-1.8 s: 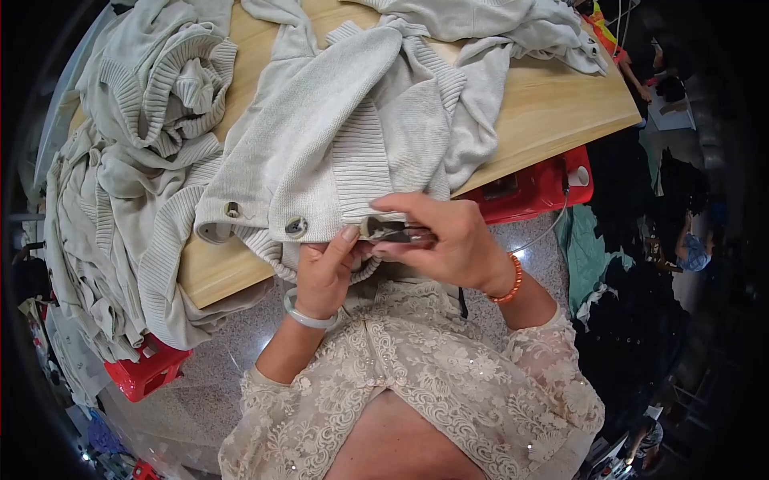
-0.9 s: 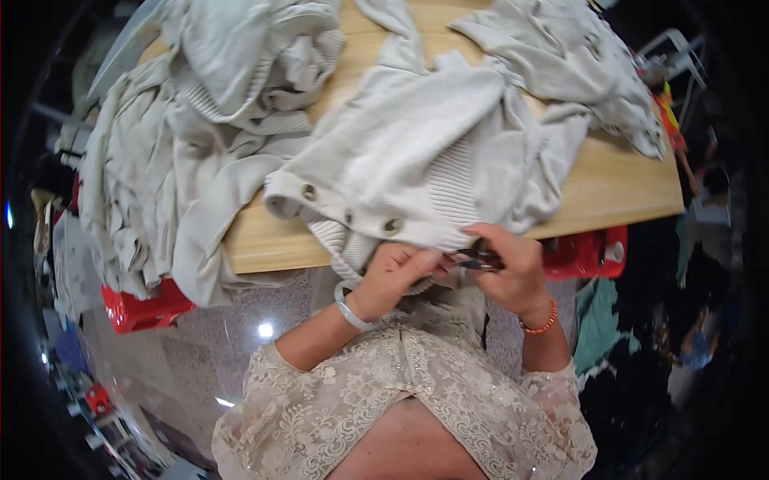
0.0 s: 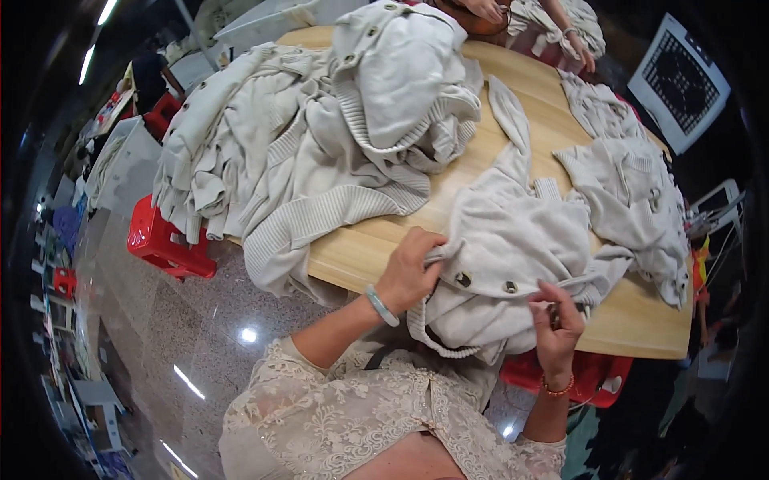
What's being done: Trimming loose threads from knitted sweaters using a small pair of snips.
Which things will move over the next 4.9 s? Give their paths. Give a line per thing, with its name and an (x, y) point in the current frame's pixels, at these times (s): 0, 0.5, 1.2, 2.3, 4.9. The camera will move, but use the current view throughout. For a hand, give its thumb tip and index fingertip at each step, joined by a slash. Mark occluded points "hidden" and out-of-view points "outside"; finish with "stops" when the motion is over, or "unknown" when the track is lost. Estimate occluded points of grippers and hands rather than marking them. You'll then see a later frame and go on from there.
small thread snips: (554, 317) (506, 302) hidden (558, 323) hidden
light grey buttoned cardigan: (511, 252) (515, 254) (527, 276) (489, 298) (652, 254)
light grey buttoned cardigan: (324, 192) (324, 192) (311, 172) (367, 209) hidden
left hand: (439, 260)/(443, 241) (451, 284)/(457, 254) (276, 181)/(277, 170) (309, 218)/(322, 204) unknown
right hand: (535, 307)/(543, 282) (481, 300)/(485, 280) (552, 303)/(563, 282) (496, 343)/(518, 310) (546, 221)/(550, 188)

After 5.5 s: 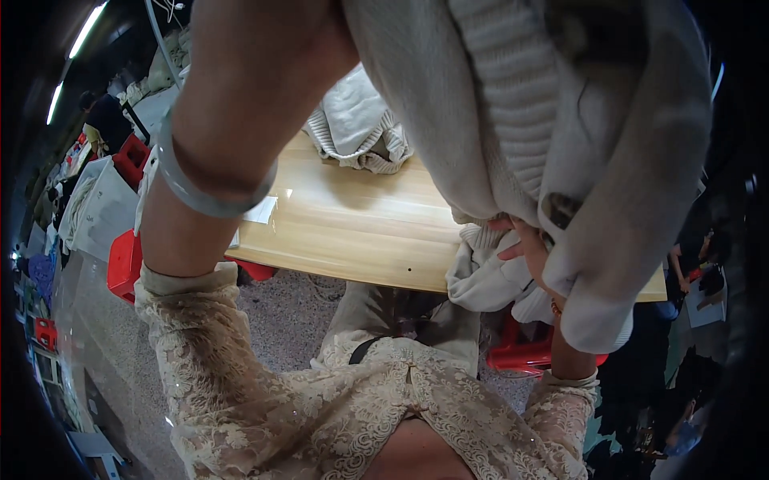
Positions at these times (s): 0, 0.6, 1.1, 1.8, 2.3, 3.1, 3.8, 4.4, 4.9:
light grey buttoned cardigan: (553, 156) (380, 249) (381, 140) (461, 9) (454, 92) (412, 74) (438, 45) (499, 41) (499, 41)
bundle of folded grey cardigans: (358, 126) (358, 126) (358, 126) (358, 126) (358, 126) (345, 60) (335, 89) (301, 101) (301, 101)
light grey buttoned cardigan: hidden hidden hidden hidden hidden hidden (530, 91) (538, 99) (562, 71)
right hand: (523, 239)/(522, 215) (486, 283)/(497, 261) (486, 284)/(489, 265) (482, 88)/(479, 86) (502, 137)/(508, 144) (422, 141)/(428, 125) (412, 121)/(417, 126) (514, 125)/(518, 122) (536, 141)/(515, 133)

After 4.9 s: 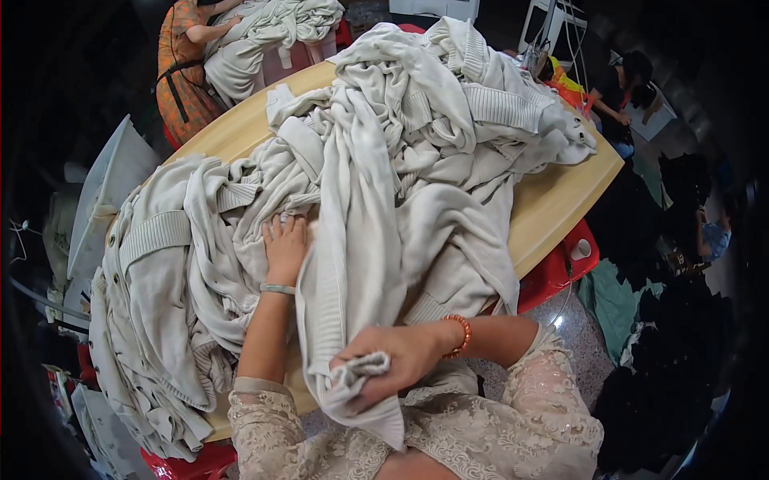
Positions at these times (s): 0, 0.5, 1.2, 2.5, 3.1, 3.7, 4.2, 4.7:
small thread snips: hidden hidden hidden (364, 328) (376, 321) (406, 332) (433, 340) (387, 382)
light grey buttoned cardigan: (361, 258) (366, 272) (299, 379) (297, 385) (312, 394) (324, 396) (337, 390) (331, 383)
left hand: (308, 236)/(300, 216) (316, 278)/(302, 249) (227, 478)/(223, 438) (235, 425)/(228, 406) (289, 424)/(283, 407) (282, 399)/(276, 385) (338, 425)/(321, 411) (316, 401)/(328, 397)
right hand: (363, 410)/(337, 398) (383, 408)/(351, 382) (319, 281)/(309, 279) (351, 338)/(336, 310) (374, 332)/(351, 310) (461, 237)/(443, 226) (423, 337)/(411, 324) (389, 391)/(371, 367)

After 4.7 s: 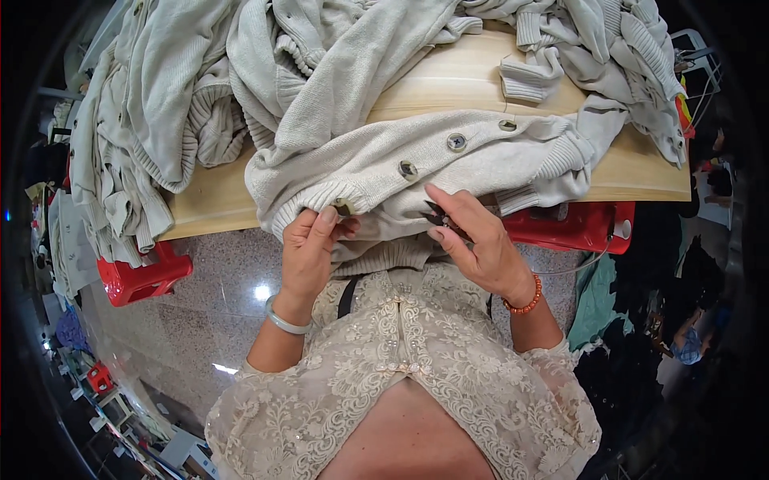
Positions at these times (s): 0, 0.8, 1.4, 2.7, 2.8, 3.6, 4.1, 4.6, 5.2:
small thread snips: (442, 218) (381, 236) (396, 227) (386, 229) (389, 225) (398, 232) (389, 230) (406, 202) (454, 165)
left hand: (329, 210)/(345, 212) (331, 234)/(343, 231) (329, 233)/(330, 244) (333, 235)/(334, 241) (333, 235)/(333, 242) (328, 234)/(328, 239) (337, 232)/(340, 237) (329, 235)/(337, 226) (324, 226)/(367, 188)
right hand: (437, 232)/(434, 187) (384, 249)/(379, 209) (398, 239)/(395, 202) (400, 241)/(391, 214) (402, 239)/(396, 210) (404, 244)/(401, 209) (398, 238)/(394, 203) (404, 211)/(400, 176) (425, 172)/(413, 159)

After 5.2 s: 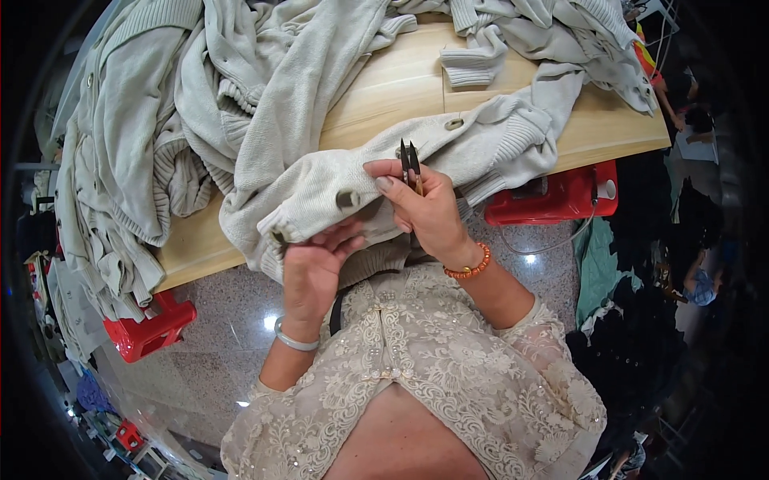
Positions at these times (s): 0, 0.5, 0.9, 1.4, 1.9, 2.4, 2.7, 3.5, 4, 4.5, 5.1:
small thread snips: (411, 167) (427, 186) (427, 192) (373, 234) (370, 232) (360, 231) (363, 228) (369, 229) (415, 217) (408, 288) (400, 224)
light grey buttoned cardigan: (361, 186) (375, 192) stops
left hand: (293, 253)/(330, 207) (345, 223)/(347, 200) (335, 225)/(346, 192) (331, 235)/(341, 203) stops
right hand: (382, 180)/(370, 170) (397, 192)/(382, 177) (408, 203)/(420, 151) (386, 250)/(383, 206) (384, 248)/(383, 207) (387, 246)/(375, 213) (390, 242)/(378, 209) (390, 243)/(377, 204) (390, 237)/(396, 189) (394, 292)/(391, 287) (369, 244)/(379, 223)

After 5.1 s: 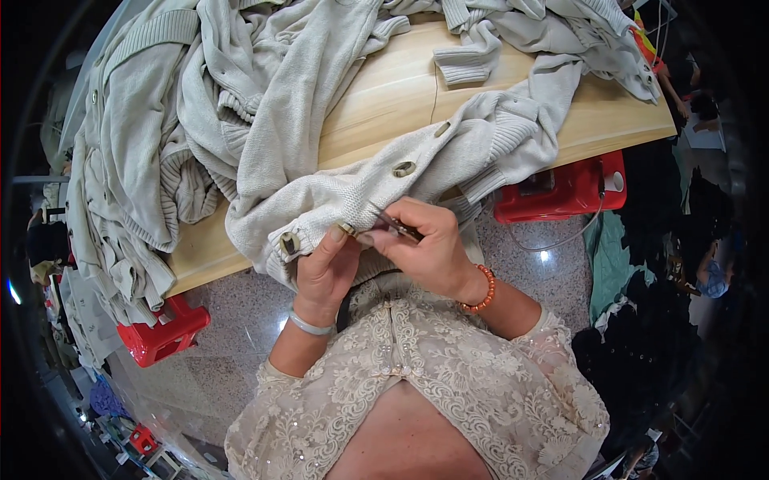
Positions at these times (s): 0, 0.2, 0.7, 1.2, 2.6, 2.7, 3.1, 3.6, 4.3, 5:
small thread snips: (396, 224) (399, 244) (420, 229) (381, 237) (399, 212) (394, 220) (413, 301) (415, 180) (442, 215) (436, 218)
light grey buttoned cardigan: (368, 192) (367, 193) (362, 195) (364, 194) (364, 190) (367, 190) (365, 194) (367, 196) (379, 199) (381, 199)
left hand: (337, 231)/(340, 198) (333, 235)/(339, 201) (320, 238)/(342, 197) (326, 238)/(345, 197) (335, 239)/(345, 202) (338, 240)/(350, 204) (328, 232)/(340, 196) (298, 235)/(321, 189) (380, 226)/(395, 194) (384, 224)/(390, 190)
right hand: (366, 245)/(376, 224) (376, 254)/(376, 246) (406, 255)/(391, 199) (400, 247)/(379, 214) (398, 229)/(388, 189) (394, 232)/(375, 199) (417, 319)/(402, 313) (417, 182)/(400, 158) (422, 209)/(411, 189) (427, 209)/(414, 186)

